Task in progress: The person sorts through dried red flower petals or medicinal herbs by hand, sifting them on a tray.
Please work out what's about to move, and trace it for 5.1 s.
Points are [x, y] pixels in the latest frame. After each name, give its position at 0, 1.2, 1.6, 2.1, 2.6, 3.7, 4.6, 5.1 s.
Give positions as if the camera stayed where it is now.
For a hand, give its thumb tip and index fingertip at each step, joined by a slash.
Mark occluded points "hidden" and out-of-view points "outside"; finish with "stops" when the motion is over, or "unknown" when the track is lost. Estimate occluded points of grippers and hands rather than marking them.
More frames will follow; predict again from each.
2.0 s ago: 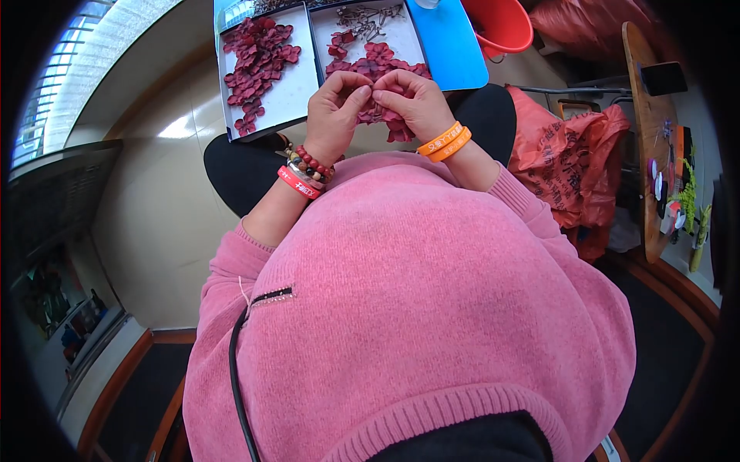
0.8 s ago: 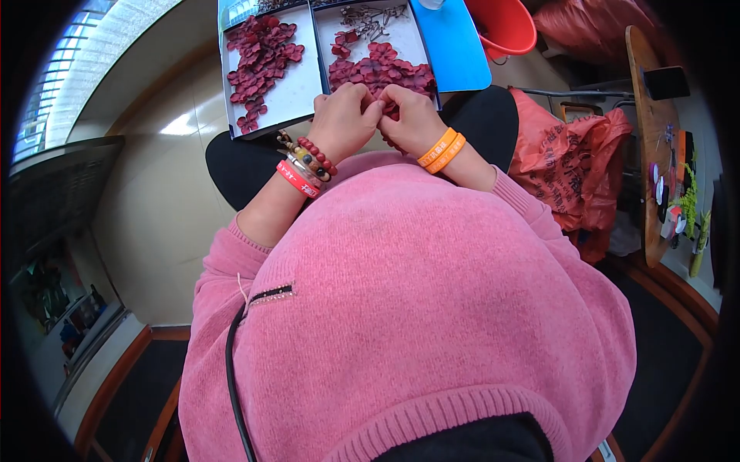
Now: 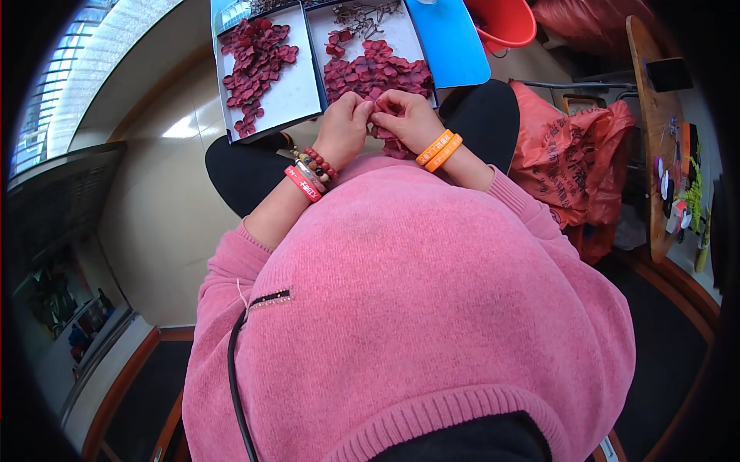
dark red flower sprig: [391, 136] [403, 133] [396, 129] [387, 112] [388, 113] [390, 112] [397, 112] [401, 114]
dark red petal piece: hidden hidden [344, 54] [367, 71] [370, 73] [383, 73] [393, 75] [402, 75]
left hand: [368, 104]/[367, 112] [338, 72]/[345, 68] [349, 59]/[351, 58] [367, 76]/[367, 73] [367, 78]/[368, 74] [373, 92]/[378, 81] [378, 98]/[383, 87] [380, 105]/[392, 85]
right hand: [373, 116]/[375, 113] [389, 110]/[388, 108] [384, 109]/[387, 104] [378, 84]/[381, 85] [381, 85]/[385, 86] [389, 81]/[386, 76] [388, 80]/[382, 80] [395, 77]/[392, 81]

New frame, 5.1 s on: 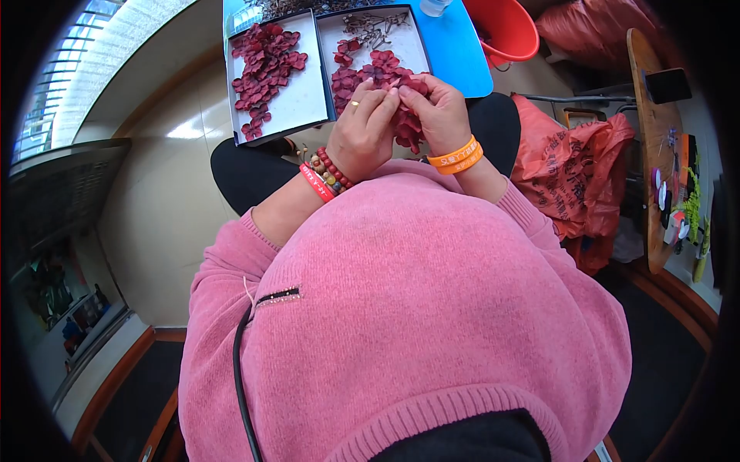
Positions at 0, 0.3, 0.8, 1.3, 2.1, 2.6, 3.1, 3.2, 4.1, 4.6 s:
dark red flower sprig: [407, 122] [399, 125] [396, 130] [390, 139] [374, 122] [387, 139] [375, 168] [373, 175] [356, 194] [359, 159]
left hand: [387, 113]/[400, 94] [382, 99]/[389, 89] [391, 90]/[389, 85] [388, 100]/[386, 95] [354, 90]/[351, 91] [370, 103]/[372, 97] [381, 138]/[371, 120] [374, 142]/[371, 127] [358, 153]/[353, 141] [338, 133]/[339, 122]
right hand: [403, 87]/[399, 91] [400, 89]/[399, 88] [400, 93]/[400, 93] [389, 107]/[392, 101] [363, 90]/[364, 97] [379, 84]/[375, 89] [383, 119]/[379, 120] [382, 126]/[378, 126] [369, 138]/[364, 148] [383, 114]/[370, 121]

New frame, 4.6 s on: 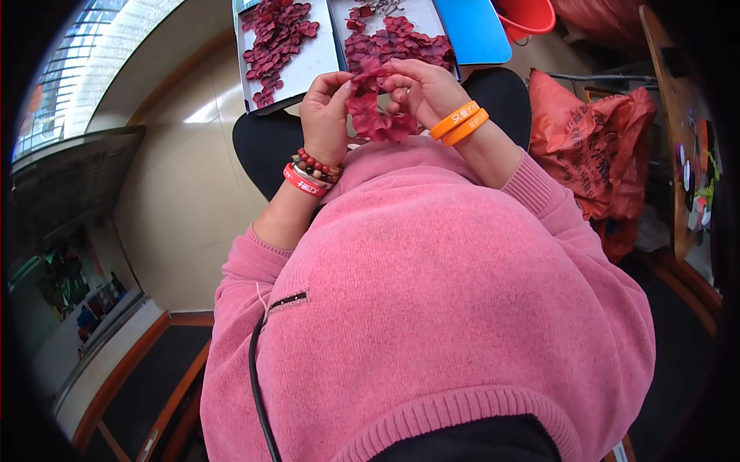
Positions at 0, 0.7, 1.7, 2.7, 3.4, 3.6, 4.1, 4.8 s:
dark red flower sprig: [372, 110] [374, 53] [390, 64] [396, 68] [407, 61] [405, 55] [415, 68] hidden
left hand: [350, 83]/[350, 73] [359, 71]/[360, 63] [374, 60]/[377, 62] [390, 72]/[384, 58] [372, 66]/[373, 64] [374, 66]/[375, 65] [362, 74]/[361, 75] [326, 81]/[323, 82]
right hand: [396, 61]/[383, 69] [386, 68]/[401, 27] [413, 58]/[409, 47] [410, 58]/[411, 52] [426, 52]/[426, 46] [427, 49]/[425, 41] [438, 65]/[442, 68] unknown

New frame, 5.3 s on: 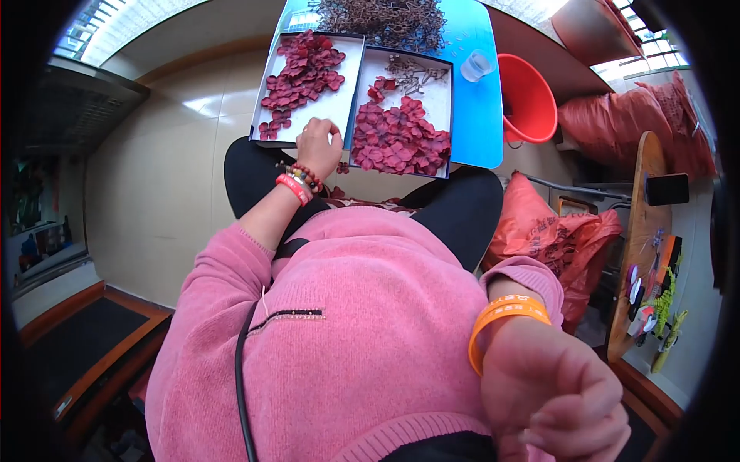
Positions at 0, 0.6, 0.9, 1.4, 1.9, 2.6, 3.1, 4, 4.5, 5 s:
small brown branched stem: hidden hidden hidden hidden hidden [392, 79] [388, 116] [389, 188] [395, 193] [425, 191]
left hand: [336, 134]/[334, 135] [383, 101]/[391, 88] [389, 90]/[389, 88] [384, 66]/[398, 54] [387, 79]/[378, 71] [381, 78]/[376, 73] [376, 126]/[379, 116] [383, 181]/[379, 184] [395, 187]/[390, 188] [399, 128]/[395, 119]
right hand: outside outside [594, 285]/[565, 265] [459, 234]/[452, 208] [408, 103]/[412, 94] [401, 82]/[401, 91] [396, 116]/[394, 113] [395, 184]/[392, 193] [398, 192]/[396, 195] [425, 198]/[432, 201]

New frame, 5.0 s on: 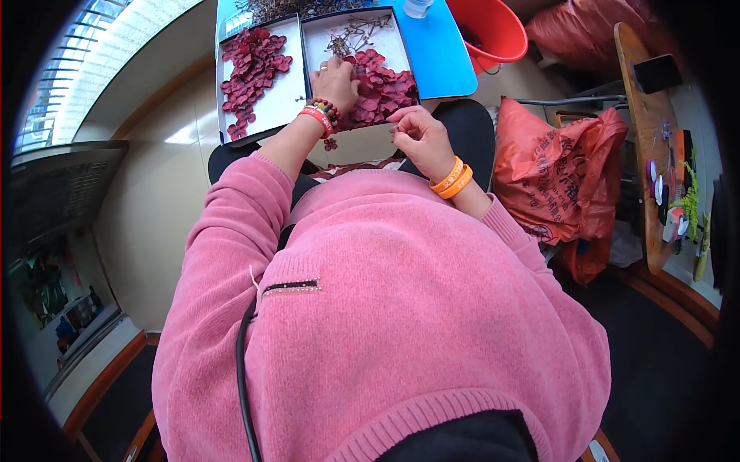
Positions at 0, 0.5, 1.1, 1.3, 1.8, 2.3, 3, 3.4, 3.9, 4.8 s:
small brown branched stem: [394, 131] [373, 108] [366, 114] [372, 114] [369, 102] [371, 100] [358, 104] [354, 106] [357, 113] [360, 113]
dark red petal piece: hidden [341, 81] [346, 96] [356, 95] [349, 85] [356, 93] [354, 101] [352, 98] [356, 104] [360, 103]
left hand: [355, 83]/[349, 76] [335, 82]/[335, 84] [337, 105]/[341, 93] [340, 106]/[339, 79] [342, 95]/[343, 88] [349, 99]/[354, 99] [347, 111]/[344, 107] [346, 116]/[344, 109] [346, 121]/[347, 112] [348, 122]/[349, 111]
right hand: [397, 137]/[406, 138] [369, 107]/[370, 106] [363, 104]/[365, 110] [370, 103]/[373, 108] [370, 100]/[368, 101] [366, 101]/[368, 100] [362, 108]/[364, 105] stops

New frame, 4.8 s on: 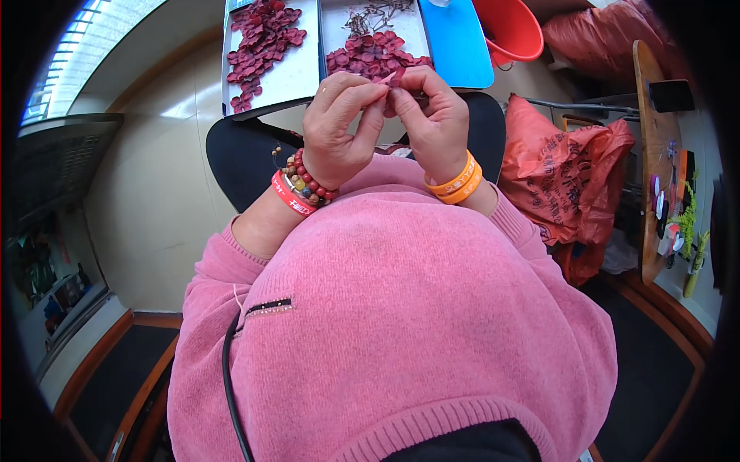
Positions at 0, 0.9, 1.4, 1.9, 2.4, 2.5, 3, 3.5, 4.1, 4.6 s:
small brown branched stem: [391, 91] [385, 90] [381, 99] [384, 111] [391, 114] [392, 115] [385, 114] [380, 114] [371, 118] [363, 107]
dark red petal piece: [392, 81] [385, 91] [380, 95] [388, 90] [387, 91] [388, 94] [383, 101] [380, 103] [360, 105] [357, 102]
left hand: [377, 100]/[381, 87] [374, 89]/[377, 82] [366, 90]/[366, 86] [381, 94]/[377, 89] [383, 100]/[380, 91] [381, 100]/[380, 93] [376, 97]/[377, 93] [372, 99]/[374, 97] [329, 84]/[343, 67] [334, 101]/[344, 96]
right hand: [394, 90]/[393, 86] [392, 91]/[390, 82] [381, 98]/[383, 95] [382, 90]/[379, 101] [389, 88]/[383, 103] [388, 90]/[382, 105] [387, 92]/[378, 104] [385, 93]/[378, 103] [374, 94]/[367, 102] [376, 97]/[373, 86]

